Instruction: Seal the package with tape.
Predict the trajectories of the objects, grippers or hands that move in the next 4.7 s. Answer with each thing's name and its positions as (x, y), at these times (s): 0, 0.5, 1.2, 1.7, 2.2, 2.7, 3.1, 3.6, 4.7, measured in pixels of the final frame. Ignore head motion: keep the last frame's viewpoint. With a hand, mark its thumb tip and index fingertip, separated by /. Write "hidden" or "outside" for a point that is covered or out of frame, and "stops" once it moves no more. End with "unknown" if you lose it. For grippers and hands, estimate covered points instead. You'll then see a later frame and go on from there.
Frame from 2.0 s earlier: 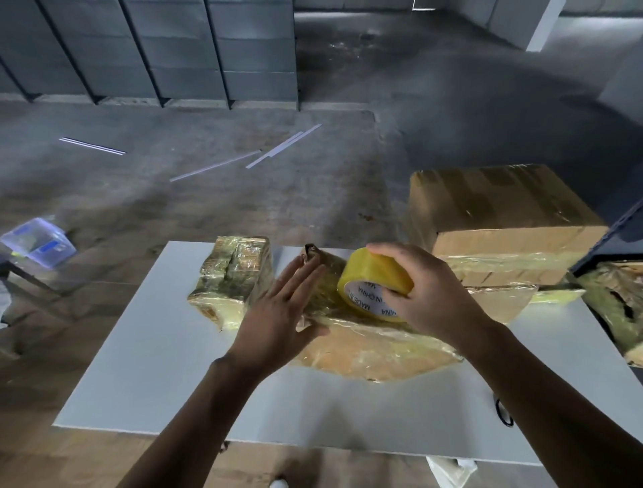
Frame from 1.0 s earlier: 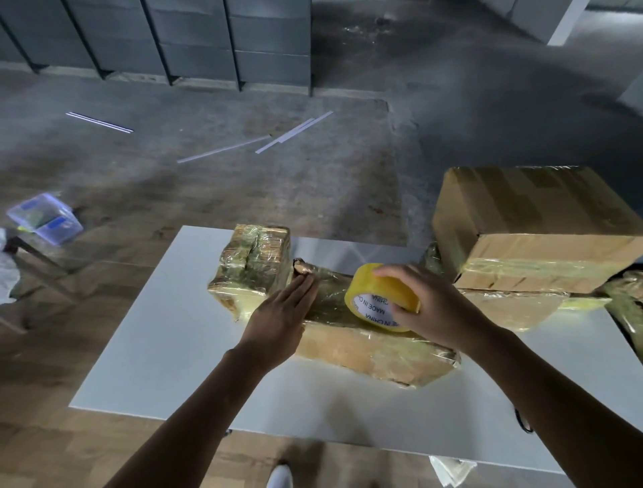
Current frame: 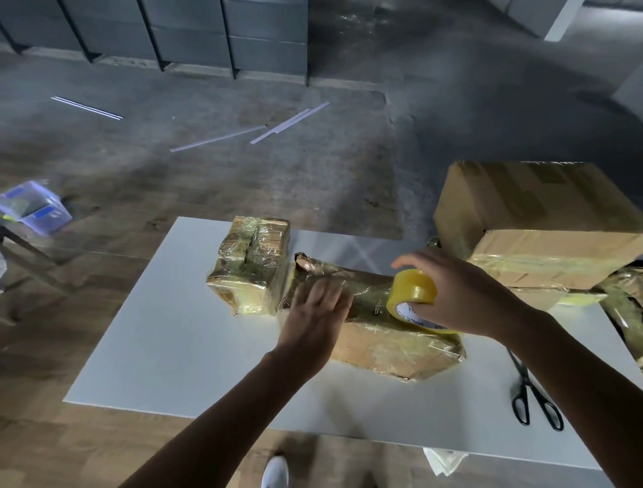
yellow tape roll: (415, 301) (418, 299) (443, 298) (480, 305) (489, 307) (505, 317) (516, 335) (485, 335) (496, 370)
flat tape-wrapped cardboard package: (368, 324) (369, 322) (376, 319) (374, 317) (368, 314) (368, 315) (370, 316) (372, 311) (370, 316)
left hand: (332, 310)/(348, 286) (342, 320)/(362, 284) (371, 333)/(385, 293) (375, 332)/(384, 293) (399, 343)/(406, 317) (397, 345)/(404, 317) (398, 348)/(420, 310) (430, 354)/(429, 320) (427, 334)/(458, 316)
right hand: (404, 309)/(392, 265) (422, 309)/(401, 266) (436, 303)/(436, 264) (487, 306)/(463, 260) (491, 309)/(468, 261) (515, 325)/(493, 281) (520, 335)/(490, 290) (488, 338)/(472, 293) (493, 375)/(481, 336)

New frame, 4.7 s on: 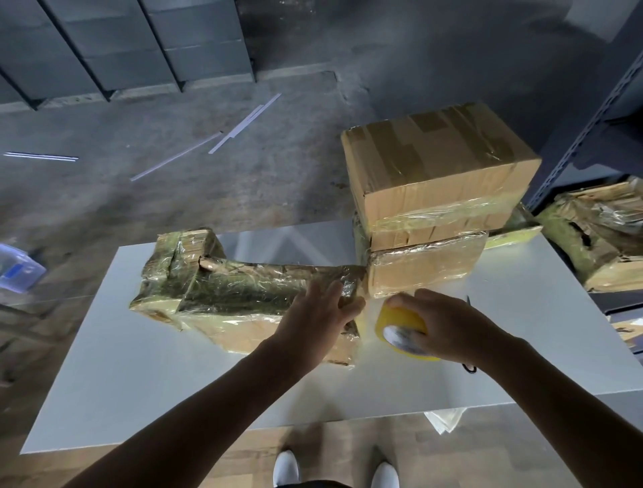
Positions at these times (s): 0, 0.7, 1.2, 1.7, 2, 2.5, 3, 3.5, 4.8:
yellow tape roll: (404, 331) (387, 342) (384, 339) (395, 345) (392, 338) (402, 316) (344, 255) (337, 251) (385, 288)
flat tape-wrapped cardboard package: (271, 307) (274, 304) (272, 304) (270, 304) (271, 306) (277, 297) (295, 310) (277, 306) (270, 300)
left hand: (331, 312)/(362, 286) (346, 314)/(357, 298) (340, 321)/(339, 308) (348, 327)/(344, 314) (345, 325)/(343, 323) (323, 304)/(342, 305) (256, 300)/(267, 275) (236, 316)/(246, 263) (327, 297)/(345, 249)
right hand: (402, 336)/(387, 301) (388, 347)/(378, 315) (387, 349)/(378, 311) (394, 347)/(381, 309) (393, 346)/(388, 306) (394, 328)/(406, 281) (351, 255)/(322, 212) (341, 249)/(309, 207) (385, 292)/(364, 250)

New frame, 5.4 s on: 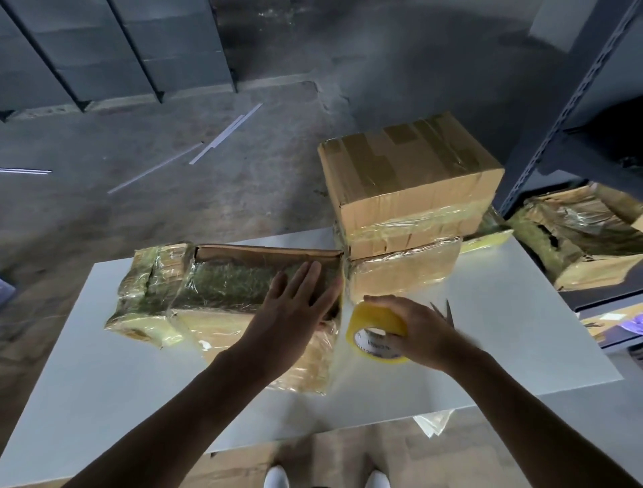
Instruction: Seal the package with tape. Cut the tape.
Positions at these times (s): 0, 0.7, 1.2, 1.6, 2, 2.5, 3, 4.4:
yellow tape roll: (377, 333) (376, 334) (366, 349) (381, 354) (361, 339) (343, 357) stops
flat tape-wrapped cardboard package: (259, 314) (273, 315) (259, 341) (272, 329) (254, 371) (252, 364) (231, 364) (234, 366)
black-handled scissors: (445, 319) (445, 319) (445, 319) (445, 319) (445, 319) (445, 319) (445, 319) (408, 343)
left hand: (302, 331)/(329, 281) (296, 329)/(343, 282) (331, 308)/(351, 287) (356, 306)/(364, 286) (290, 283)/(334, 258) (283, 285)/(311, 274) (307, 334)/(317, 317) (332, 381)/(344, 369)
right hand: (373, 333)/(363, 293) (371, 339)/(377, 304) (383, 344)/(379, 327) (398, 344)/(400, 336) (370, 324)/(368, 316) (355, 345)/(362, 356) (348, 347)/(361, 342) (413, 352)/(418, 354)

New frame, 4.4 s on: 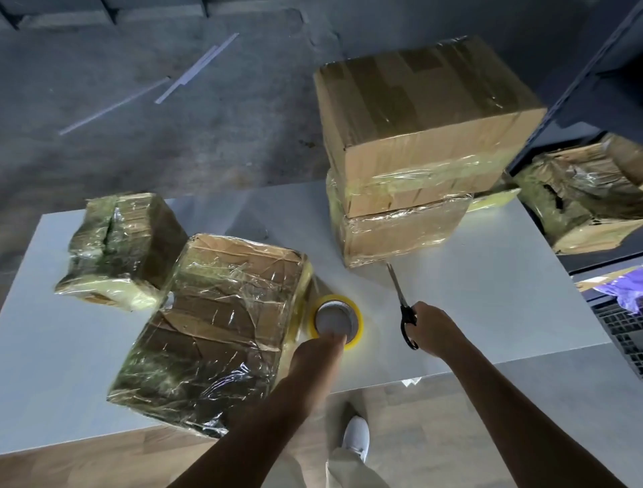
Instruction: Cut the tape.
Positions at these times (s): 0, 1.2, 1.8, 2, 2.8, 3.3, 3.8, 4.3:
yellow tape roll: (335, 321) (341, 323) (344, 325) (350, 340) (373, 345) (371, 334) (371, 326) (371, 326)
black-handled scissors: (404, 308) (340, 291) (344, 284) (346, 279) (378, 295) (381, 296) (382, 302) (397, 320)
left hand: (324, 348)/(336, 334) (320, 354)/(335, 342) (322, 358)/(336, 346) (324, 417)/(331, 394) (349, 424)/(358, 399) (339, 364)/(354, 357) (330, 321)/(336, 279) (311, 297)/(318, 271)
right hand: (409, 317)/(414, 319) (328, 297)/(350, 294) (344, 287)/(356, 288) (347, 284)/(357, 284) (376, 317)/(382, 295) (383, 321)/(384, 284) (389, 328)/(388, 291) (399, 347)/(397, 302)

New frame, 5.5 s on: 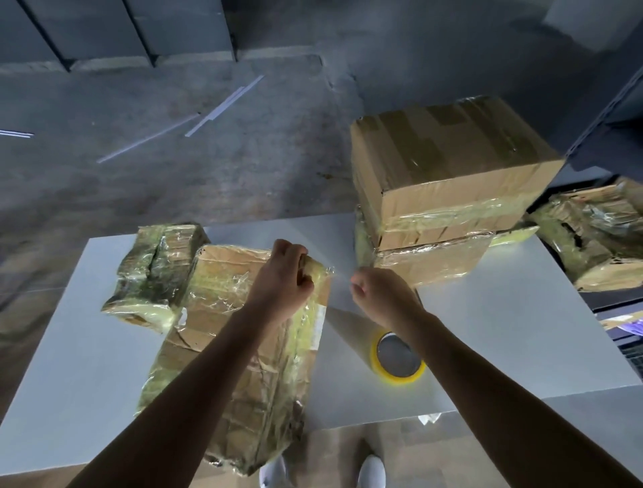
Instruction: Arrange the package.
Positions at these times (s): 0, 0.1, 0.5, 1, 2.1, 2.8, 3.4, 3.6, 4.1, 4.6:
flat tape-wrapped cardboard package: (244, 352) (241, 354) (237, 352) (234, 342) (223, 337) (232, 332) (227, 333) (225, 332) (223, 331) (219, 333)
black-handled scissors: (306, 350) (285, 349) stops
left hand: (306, 277)/(303, 252) (305, 274)/(300, 249) (291, 257)/(284, 231) (267, 247)/(263, 219) (248, 235)/(247, 209) (249, 233)/(248, 207) (244, 232)/(244, 204) (244, 231)/(243, 202) (238, 228)/(237, 200) (236, 230)/(236, 202)
right hand: (357, 280)/(360, 285) (336, 271)/(335, 265) (307, 249)/(315, 241) (298, 223)/(301, 223) (276, 235)/(279, 209) (264, 230)/(267, 232) (294, 224)/(297, 235) (310, 232)/(303, 241) (287, 250)/(297, 249) (264, 236)/(271, 238)

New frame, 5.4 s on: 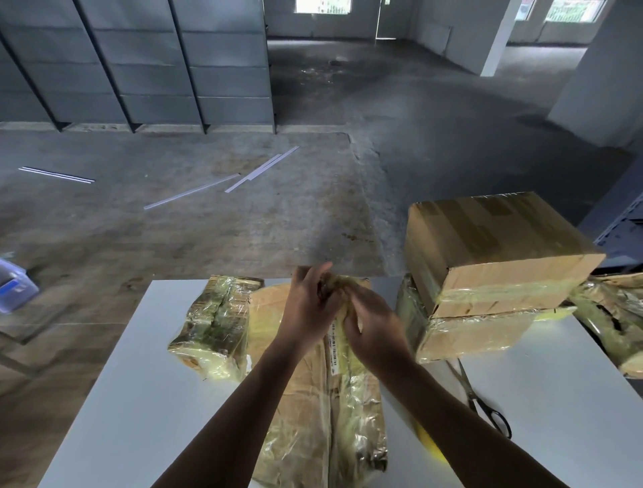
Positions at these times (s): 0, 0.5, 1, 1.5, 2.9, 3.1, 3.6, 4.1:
flat tape-wrapped cardboard package: (320, 380) (329, 384) (341, 383) (327, 341) (320, 346) (316, 346) stops
left hand: (334, 289)/(329, 262) (370, 290)/(365, 262) (291, 314)/(293, 313) (297, 300)/(274, 263) (296, 309)/(300, 295) (293, 305)/(292, 295) (300, 297)/(289, 303) (300, 310)/(291, 302)
right hand: (350, 308)/(343, 282) (362, 315)/(363, 299) (376, 318)/(382, 298) (357, 304)/(364, 268) (335, 282)/(340, 278) (317, 288)/(334, 278) (300, 283)/(329, 265) (311, 268)/(332, 271)

